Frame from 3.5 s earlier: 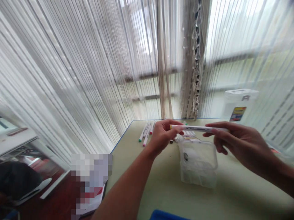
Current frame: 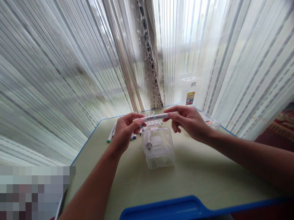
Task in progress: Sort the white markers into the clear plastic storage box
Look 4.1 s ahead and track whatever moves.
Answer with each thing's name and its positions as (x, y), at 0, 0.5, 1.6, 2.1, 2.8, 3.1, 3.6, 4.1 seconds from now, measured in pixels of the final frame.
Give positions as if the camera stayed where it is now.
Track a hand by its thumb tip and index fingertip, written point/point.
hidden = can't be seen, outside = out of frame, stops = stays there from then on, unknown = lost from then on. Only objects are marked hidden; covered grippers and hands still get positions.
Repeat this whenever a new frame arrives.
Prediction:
left hand: (145, 119)/(145, 118) (143, 119)/(145, 118) (143, 117)/(146, 116) (138, 113)/(144, 113) (134, 114)/(143, 113) (142, 118)/(145, 113) (144, 117)/(145, 116) (137, 113)/(144, 113)
right hand: (167, 113)/(163, 113) (170, 113)/(164, 114) (166, 114)/(163, 112) (171, 106)/(166, 110) (173, 105)/(167, 109) (171, 105)/(168, 112) (167, 111)/(165, 113) (173, 104)/(167, 108)

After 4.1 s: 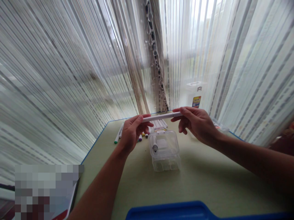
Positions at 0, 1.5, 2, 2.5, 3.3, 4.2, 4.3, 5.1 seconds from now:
left hand: (145, 116)/(151, 116) (154, 122)/(153, 121) (153, 121)/(153, 120) (152, 122)/(151, 117) (147, 118)/(152, 118) (147, 118)/(151, 118) (150, 120)/(152, 119) (146, 116)/(150, 116)
right hand: (179, 108)/(174, 113) (171, 119)/(173, 118) (173, 117)/(172, 116) (172, 119)/(170, 115) (177, 111)/(173, 114) (176, 114)/(172, 114) (174, 116)/(171, 115) (179, 110)/(171, 111)

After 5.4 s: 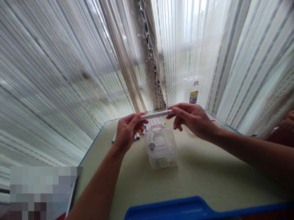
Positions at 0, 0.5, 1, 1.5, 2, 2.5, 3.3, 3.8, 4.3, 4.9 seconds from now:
left hand: (142, 115)/(146, 115) (150, 120)/(149, 119) (148, 121)/(148, 117) (146, 118)/(149, 116) (147, 119)/(149, 117) (142, 116)/(147, 115) (138, 115)/(144, 113) (148, 120)/(146, 117) (146, 118)/(146, 116) (138, 114)/(144, 112)
right hand: (171, 109)/(168, 111) (169, 112)/(170, 114) (169, 113)/(167, 112) (169, 114)/(167, 112) (170, 112)/(168, 112) (171, 109)/(167, 110) (176, 105)/(169, 107) (169, 115)/(170, 113) (168, 112)/(168, 112) (174, 105)/(167, 108)

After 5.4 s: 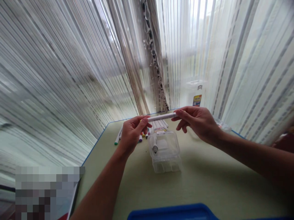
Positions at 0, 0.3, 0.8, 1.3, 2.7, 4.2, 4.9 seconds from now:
left hand: (149, 120)/(151, 118) (153, 122)/(151, 121) (148, 119)/(150, 119) (152, 122)/(150, 121) (152, 124)/(151, 119) (142, 117)/(147, 115) (154, 123)/(151, 123)
right hand: (175, 111)/(174, 116) (172, 117)/(173, 117) (176, 111)/(173, 114) (173, 117)/(173, 116) (173, 115)/(173, 117) (180, 108)/(174, 111) (171, 118)/(174, 118)

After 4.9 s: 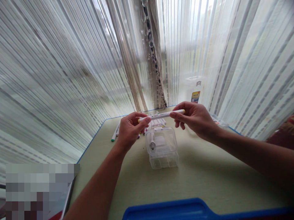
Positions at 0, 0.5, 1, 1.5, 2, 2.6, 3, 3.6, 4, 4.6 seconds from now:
left hand: (152, 120)/(149, 119) (145, 114)/(146, 114) (148, 117)/(147, 116) (152, 120)/(148, 119) (145, 114)/(147, 114) (140, 112)/(145, 112) stops
right hand: (169, 114)/(173, 114) (175, 105)/(171, 110) (171, 112)/(171, 111) (170, 115)/(172, 114) (173, 109)/(172, 112) (177, 106)/(171, 108) (178, 105)/(172, 108) (177, 106)/(171, 109) stops

